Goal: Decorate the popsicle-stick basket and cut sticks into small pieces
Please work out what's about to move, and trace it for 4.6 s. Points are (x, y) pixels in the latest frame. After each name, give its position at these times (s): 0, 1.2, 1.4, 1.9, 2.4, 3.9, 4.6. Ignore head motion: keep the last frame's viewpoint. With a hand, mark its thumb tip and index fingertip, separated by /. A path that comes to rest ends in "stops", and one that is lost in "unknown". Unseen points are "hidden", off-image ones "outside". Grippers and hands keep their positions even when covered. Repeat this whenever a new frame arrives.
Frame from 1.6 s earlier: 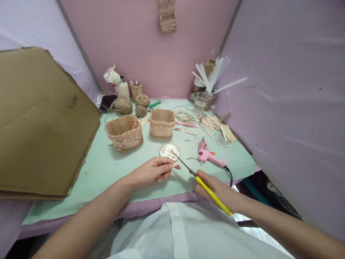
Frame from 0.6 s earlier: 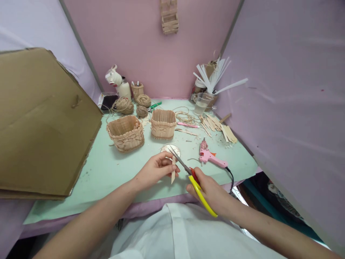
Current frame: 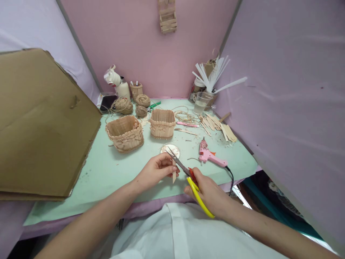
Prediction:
scissors with yellow and red handles: (190, 177) (195, 198) (195, 196) (196, 188) (194, 189) (195, 189) (194, 156)
wooden popsicle stick: (174, 171) (173, 198) (174, 195) (174, 192) (169, 189) (171, 186) (172, 151)
left hand: (178, 168)/(177, 164) (178, 195)/(178, 194) (179, 193)/(179, 193) (179, 190)/(180, 189) (175, 184)/(174, 186) (177, 181)/(177, 183) (177, 151)/(180, 152)
right hand: (186, 187)/(193, 183) (197, 206)/(200, 204) (194, 204)/(197, 200) (195, 198)/(200, 196) (192, 199)/(199, 194) (195, 197)/(198, 195) (189, 164)/(199, 166)

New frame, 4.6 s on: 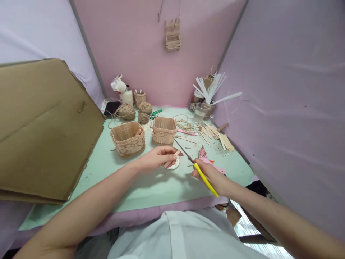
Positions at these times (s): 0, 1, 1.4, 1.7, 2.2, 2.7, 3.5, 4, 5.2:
scissors with yellow and red handles: (194, 163) (194, 166) (194, 168) (198, 159) (201, 146) (194, 141) (196, 146) (186, 151) (182, 163)
wooden popsicle stick: (174, 158) (171, 158) (172, 159) (173, 156) (173, 153) (174, 158) (166, 154) (166, 146) (167, 149)
left hand: (179, 157)/(181, 159) (177, 158)/(178, 160) (177, 159)/(178, 163) (176, 155)/(180, 158) (175, 152)/(179, 156) (176, 158)/(177, 164) (169, 156)/(169, 158) (170, 147)/(173, 151) (171, 150)/(170, 151)
right hand: (190, 171)/(199, 174) (192, 173)/(193, 160) (193, 175)/(195, 167) (195, 169)/(202, 171) (190, 155)/(194, 159) (179, 153)/(185, 153) (187, 155)/(195, 155) (180, 160)/(188, 159) (178, 169)/(187, 175)

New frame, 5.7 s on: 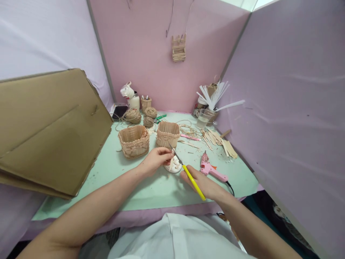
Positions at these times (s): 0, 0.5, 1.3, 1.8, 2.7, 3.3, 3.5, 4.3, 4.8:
scissors with yellow and red handles: (183, 165) (183, 167) (183, 169) (183, 170) (184, 174) (204, 154) (201, 157) (187, 157) (190, 157)
wooden popsicle stick: (172, 153) (172, 155) (173, 167) (174, 168) (174, 171) (162, 148) (162, 147) (167, 156) (163, 149)
left hand: (176, 155)/(174, 156) (177, 155)/(174, 157) (177, 160)/(176, 163) (176, 162)/(176, 166) (178, 167)/(176, 169) (166, 145)/(164, 147) (166, 144)/(164, 147) (168, 159)/(167, 161) (165, 151)/(164, 155)

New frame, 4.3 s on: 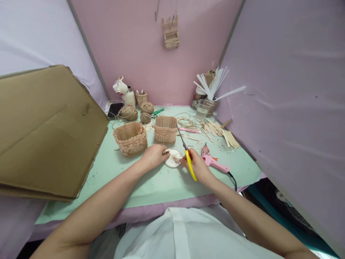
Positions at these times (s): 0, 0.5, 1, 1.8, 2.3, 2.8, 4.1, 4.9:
scissors with yellow and red handles: (187, 151) (189, 151) (193, 149) (200, 145) (197, 148) (195, 149) (184, 145) (178, 139)
wooden popsicle stick: (166, 151) (161, 145) (162, 145) (165, 142) hidden hidden hidden hidden
pink hot glue gun: (211, 160) (211, 160) (211, 160) (211, 160) (211, 160) (211, 160) (211, 160) (221, 154)
round white lid with wood bits: (173, 158) (173, 158) (173, 158) (173, 158) (173, 158) (174, 151) stops
left hand: (167, 155)/(166, 156) (164, 147)/(162, 151) (164, 148)/(163, 149) (167, 143)/(166, 148) (165, 150)/(162, 154) (166, 142)/(164, 145) (178, 157)/(170, 163) (173, 152)/(166, 159)
right hand: (182, 160)/(186, 159) (184, 160)/(188, 159) (186, 157)/(191, 157) (191, 153)/(197, 153) (189, 155)/(195, 156) (187, 157)/(193, 157) (186, 164)/(185, 150) (219, 157)/(227, 157)

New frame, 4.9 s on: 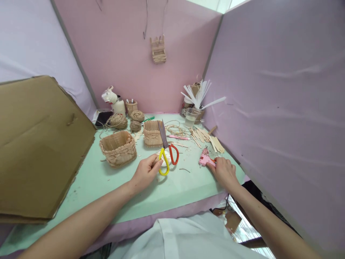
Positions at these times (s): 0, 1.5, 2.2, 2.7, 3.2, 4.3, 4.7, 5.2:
scissors with yellow and red handles: (166, 147) (171, 143) (165, 152) (169, 163) (169, 164) (176, 170) (177, 172) (185, 178)
wooden popsicle stick: hidden (144, 147) (147, 145) (154, 149) (156, 153) (162, 159) (165, 164) (167, 169)
left hand: (161, 160)/(155, 167) (146, 146)/(150, 147) (149, 145)/(149, 147) (155, 149)/(156, 150) (159, 152)/(159, 154) (164, 157)/(165, 163) (169, 164)/(169, 168) (169, 168)/(171, 172)
right hand: (207, 163)/(215, 162) (168, 148)/(172, 144) (162, 160)/(165, 156) (166, 169)/(171, 175) (166, 169)/(169, 175) (171, 178)/(179, 181) (173, 181)/(181, 182) (182, 188)/(190, 187)

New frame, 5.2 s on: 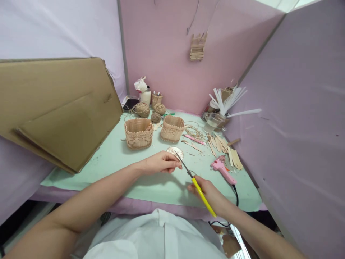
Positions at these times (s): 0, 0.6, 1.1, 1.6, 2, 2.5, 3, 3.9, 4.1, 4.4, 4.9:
scissors with yellow and red handles: (193, 178) (196, 174) (196, 173) (189, 169) (188, 170) (187, 171) (188, 173) (192, 175) (192, 175) (197, 172) (195, 174)
wooden popsicle stick: (179, 163) (178, 156) (175, 156) (175, 158) (177, 161) (178, 163) stops
left hand: (181, 163)/(181, 168) (181, 157)/(180, 163) (178, 152)/(181, 161) (178, 156)/(179, 156) (179, 160)/(182, 157) (181, 162)/(183, 158) (182, 163)/(182, 161) (181, 165)/(184, 164) (181, 166)/(183, 165) (183, 164)/(182, 163) (180, 165)/(183, 165)
right hand: (188, 187)/(197, 190) (193, 181)/(199, 186) (191, 181)/(198, 183) (184, 178)/(190, 177) (181, 179)/(189, 175) (181, 180)/(188, 176) (187, 181)/(189, 180) (188, 183)/(193, 179) (188, 183)/(193, 181) (196, 179)/(197, 180) (192, 183)/(196, 178)

